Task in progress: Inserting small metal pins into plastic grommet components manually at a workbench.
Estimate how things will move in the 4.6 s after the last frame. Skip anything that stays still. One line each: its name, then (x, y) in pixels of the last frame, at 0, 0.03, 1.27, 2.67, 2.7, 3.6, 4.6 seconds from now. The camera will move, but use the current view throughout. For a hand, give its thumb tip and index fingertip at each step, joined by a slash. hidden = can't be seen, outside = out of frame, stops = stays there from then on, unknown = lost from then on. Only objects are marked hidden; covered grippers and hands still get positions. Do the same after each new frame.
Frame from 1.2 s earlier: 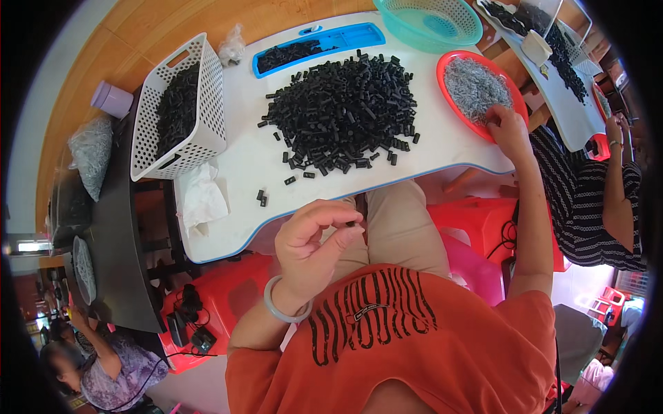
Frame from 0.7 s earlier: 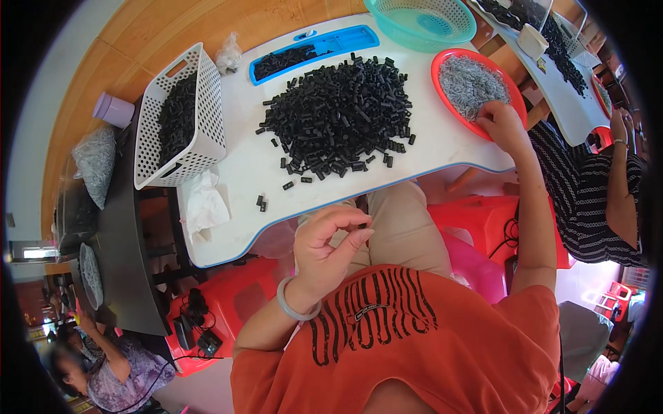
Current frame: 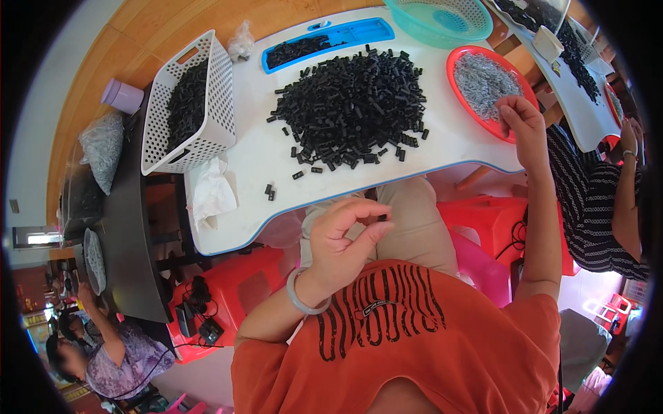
black plastic grommet: (382, 218) (385, 217) (388, 225) (378, 258) (377, 257) (363, 251) (307, 229)
left hand: (381, 227)/(380, 213) (384, 228)/(384, 212) (390, 245)/(370, 193) (377, 267)/(373, 257) (376, 267)/(373, 257) (367, 261)/(360, 250) (309, 246)/(301, 219)
right hand: (501, 110)/(496, 108) (498, 110)/(492, 109) (392, 253)/(379, 208) (286, 195)/(276, 193) (288, 195)/(277, 193) (295, 121)/(295, 121) (316, 220)/(305, 201)

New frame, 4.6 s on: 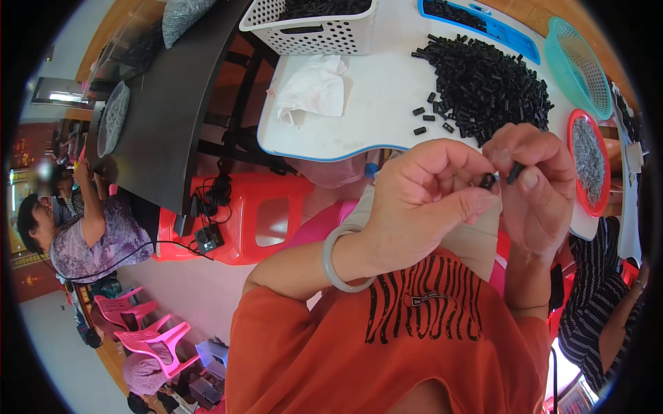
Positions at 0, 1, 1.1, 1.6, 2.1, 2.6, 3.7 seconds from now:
black plastic grommet piece: (515, 173) (488, 183) (489, 180) (501, 188) hidden hidden hidden
left hand: (479, 200)/(484, 169) (475, 205)/(469, 170) (477, 203)/(471, 166) (483, 210)/(487, 174) (467, 205)/(484, 181) (470, 192)/(478, 158) (333, 277)/(334, 273)
right hand: (527, 182)/(518, 157) (490, 202)/(493, 183) (496, 200)/(494, 173) (535, 156)/(481, 173) (484, 191)/(470, 188) (470, 165)/(473, 177) unknown

